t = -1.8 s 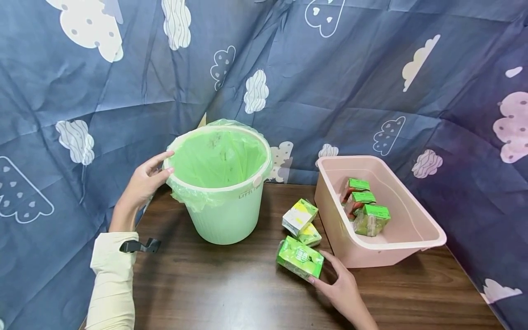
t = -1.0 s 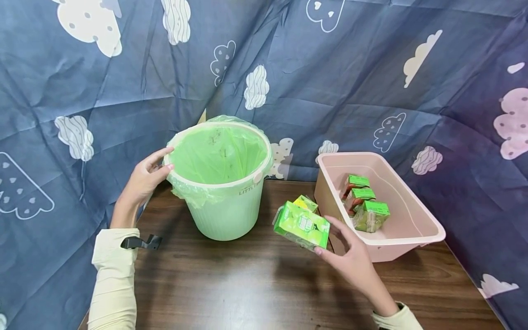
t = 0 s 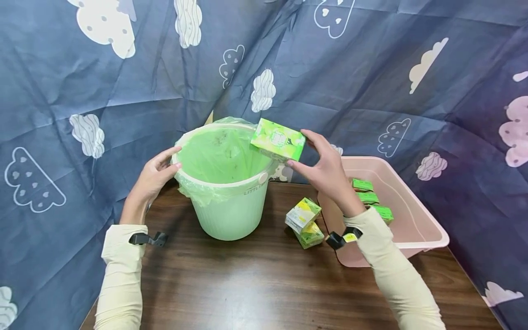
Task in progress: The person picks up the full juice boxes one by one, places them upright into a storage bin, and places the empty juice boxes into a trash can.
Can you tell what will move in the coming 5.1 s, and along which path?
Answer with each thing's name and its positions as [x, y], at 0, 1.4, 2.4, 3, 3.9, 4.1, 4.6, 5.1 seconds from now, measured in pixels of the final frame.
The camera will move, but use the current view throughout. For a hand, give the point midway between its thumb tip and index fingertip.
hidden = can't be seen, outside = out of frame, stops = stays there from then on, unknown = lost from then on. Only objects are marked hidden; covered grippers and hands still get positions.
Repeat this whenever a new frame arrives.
white, yellow and green juice box: [303, 214] [303, 214] [303, 214] [308, 214] [306, 211] [303, 209] [299, 199] [306, 171]
right hand: [302, 147] [279, 140] [309, 200] [320, 215] [317, 212] [314, 210] [311, 199] [321, 171]

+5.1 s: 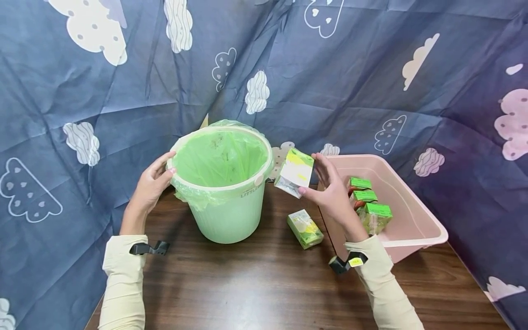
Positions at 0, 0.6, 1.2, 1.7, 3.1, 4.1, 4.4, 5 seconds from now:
white, yellow and green juice box: [295, 172] [256, 139] [234, 147] hidden hidden hidden hidden hidden
right hand: [316, 171] [279, 134] [256, 132] [263, 134] [312, 219] [318, 230] [318, 232] [319, 225]

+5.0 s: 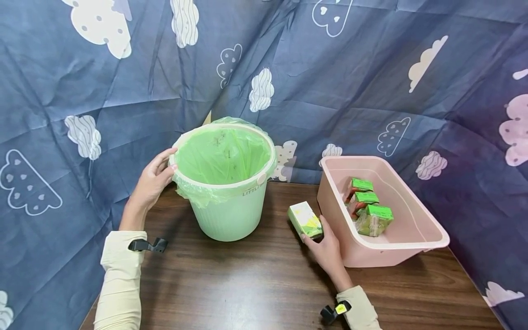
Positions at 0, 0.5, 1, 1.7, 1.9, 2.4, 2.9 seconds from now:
white, yellow and green juice box: [305, 222] [301, 198] [304, 173] [261, 144] [248, 143] [230, 134] hidden
right hand: [320, 225] [320, 202] [324, 177] [281, 147] [267, 145] [248, 137] unknown

